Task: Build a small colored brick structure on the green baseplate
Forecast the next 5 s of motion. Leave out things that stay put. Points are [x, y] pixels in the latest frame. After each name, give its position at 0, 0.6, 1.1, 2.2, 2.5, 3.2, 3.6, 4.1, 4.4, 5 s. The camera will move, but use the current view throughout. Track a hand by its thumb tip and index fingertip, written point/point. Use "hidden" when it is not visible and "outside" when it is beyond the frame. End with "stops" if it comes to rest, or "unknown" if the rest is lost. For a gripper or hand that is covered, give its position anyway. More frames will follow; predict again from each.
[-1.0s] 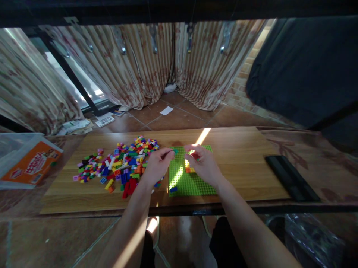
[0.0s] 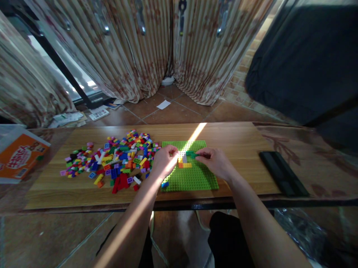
blue brick: hidden hidden hidden hidden hidden hidden hidden hidden [179, 152] [192, 160]
left hand: [178, 153]/[178, 153] [180, 155]/[179, 154] [182, 155]/[179, 152] [187, 155]/[178, 151] [187, 155]/[178, 151] [138, 146]/[141, 146] [145, 153]/[143, 152] [149, 147]/[154, 145] [175, 152]/[181, 151] [181, 155]/[182, 155]
right hand: [196, 158]/[194, 156] [193, 158]/[193, 156] [192, 158]/[193, 156] [192, 155]/[195, 157] [192, 155]/[196, 157] [182, 145]/[184, 150] [174, 149]/[176, 153] [190, 140]/[190, 146] [186, 148]/[184, 149] [194, 158]/[194, 161]

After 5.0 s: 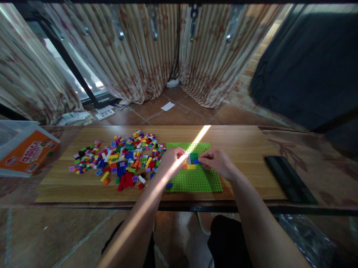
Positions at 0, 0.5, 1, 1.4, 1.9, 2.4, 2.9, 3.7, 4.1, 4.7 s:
small purple brick: hidden hidden hidden hidden hidden hidden hidden hidden [150, 162] [198, 167]
left hand: [186, 156]/[186, 156] [188, 159]/[186, 155] [191, 160]/[185, 154] [192, 160]/[185, 155] [192, 161]/[183, 152] [167, 142]/[166, 141] [140, 137]/[141, 137] [129, 140]/[132, 138] [140, 140]/[141, 139] [189, 163]/[188, 152]
right hand: [199, 160]/[199, 162] [196, 159]/[198, 163] [199, 158]/[201, 163] [197, 160]/[201, 163] [197, 161]/[200, 163] [206, 142]/[207, 148] [169, 192]/[167, 190] [148, 173]/[144, 172] [162, 160]/[159, 159] [200, 165]/[199, 165]

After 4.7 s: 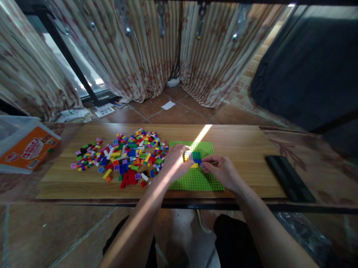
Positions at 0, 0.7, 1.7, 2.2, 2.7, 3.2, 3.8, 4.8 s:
green baseplate: [195, 165] [195, 165] [195, 165] [195, 165] [195, 165] [195, 167] [191, 173] [190, 173]
long yellow brick: [194, 166] [194, 166] [194, 166] [194, 166] [194, 166] [195, 166] [203, 162] [208, 159]
left hand: [191, 161]/[191, 150] [196, 166]/[196, 151] [199, 166]/[196, 152] [195, 163]/[193, 148] [182, 155]/[184, 148] [178, 153]/[181, 146] [171, 150]/[173, 147] [180, 154]/[181, 150]
right hand: [202, 163]/[202, 164] [202, 164]/[200, 164] [200, 163]/[201, 165] [204, 156]/[207, 163] [210, 149]/[209, 151] [193, 168]/[190, 154] [194, 164]/[189, 158] [211, 160]/[206, 163]

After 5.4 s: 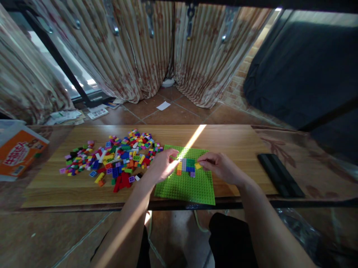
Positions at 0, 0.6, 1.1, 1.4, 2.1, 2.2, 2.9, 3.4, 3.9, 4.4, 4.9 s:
long yellow brick: [198, 165] [184, 173] stops
small blue brick: hidden hidden hidden hidden hidden hidden hidden hidden hidden [152, 178] [177, 158]
left hand: [179, 162]/[179, 155] [179, 172]/[181, 157] [179, 174]/[183, 158] [180, 172]/[181, 158] [181, 172]/[181, 157] [181, 172]/[181, 157] [180, 172]/[179, 158] [180, 170]/[179, 156] [122, 137]/[124, 137] [119, 141]/[121, 141] [139, 142]/[140, 141]
right hand: [199, 164]/[197, 167] [187, 171]/[187, 174] [189, 176]/[188, 174] [187, 176]/[188, 175] [188, 176]/[190, 172] [189, 173]/[192, 170] [189, 172]/[194, 174] [189, 164]/[196, 169] [162, 175]/[162, 177] [151, 182]/[151, 178] [177, 163]/[176, 158]

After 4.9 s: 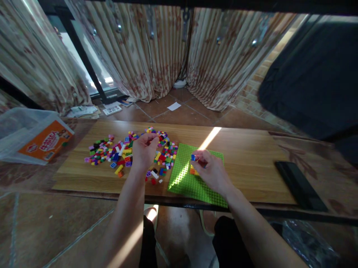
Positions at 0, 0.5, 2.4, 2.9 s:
green baseplate: [199, 174] [200, 173] [208, 175] [204, 172]
small blue brick: [194, 157] [226, 144] hidden hidden
left hand: [159, 139]/[159, 138] [202, 175]/[204, 152] [219, 201]/[219, 178] [178, 152]/[184, 151]
right hand: [194, 162]/[192, 157] [224, 147]/[225, 144] [184, 145]/[182, 144] [191, 149]/[196, 139]

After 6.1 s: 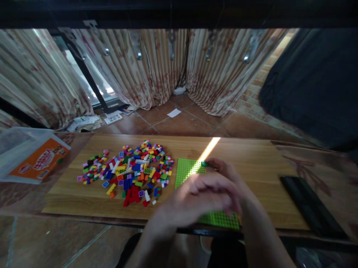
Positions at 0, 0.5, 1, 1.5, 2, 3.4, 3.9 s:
small green brick: [205, 164] [201, 173] [198, 174] [197, 178] [195, 180] [195, 179] [194, 183]
left hand: [213, 180]/[216, 179] [191, 171]/[192, 167] [192, 177]/[196, 172] [193, 183]/[197, 176] [193, 185]/[195, 177] [194, 179]/[192, 177] [184, 171]/[185, 171]
right hand: [206, 167]/[202, 166] [203, 175]/[198, 171] [202, 176]/[193, 172] [203, 176]/[192, 166] [199, 174]/[190, 168] [198, 172]/[192, 166] [205, 165]/[202, 162]

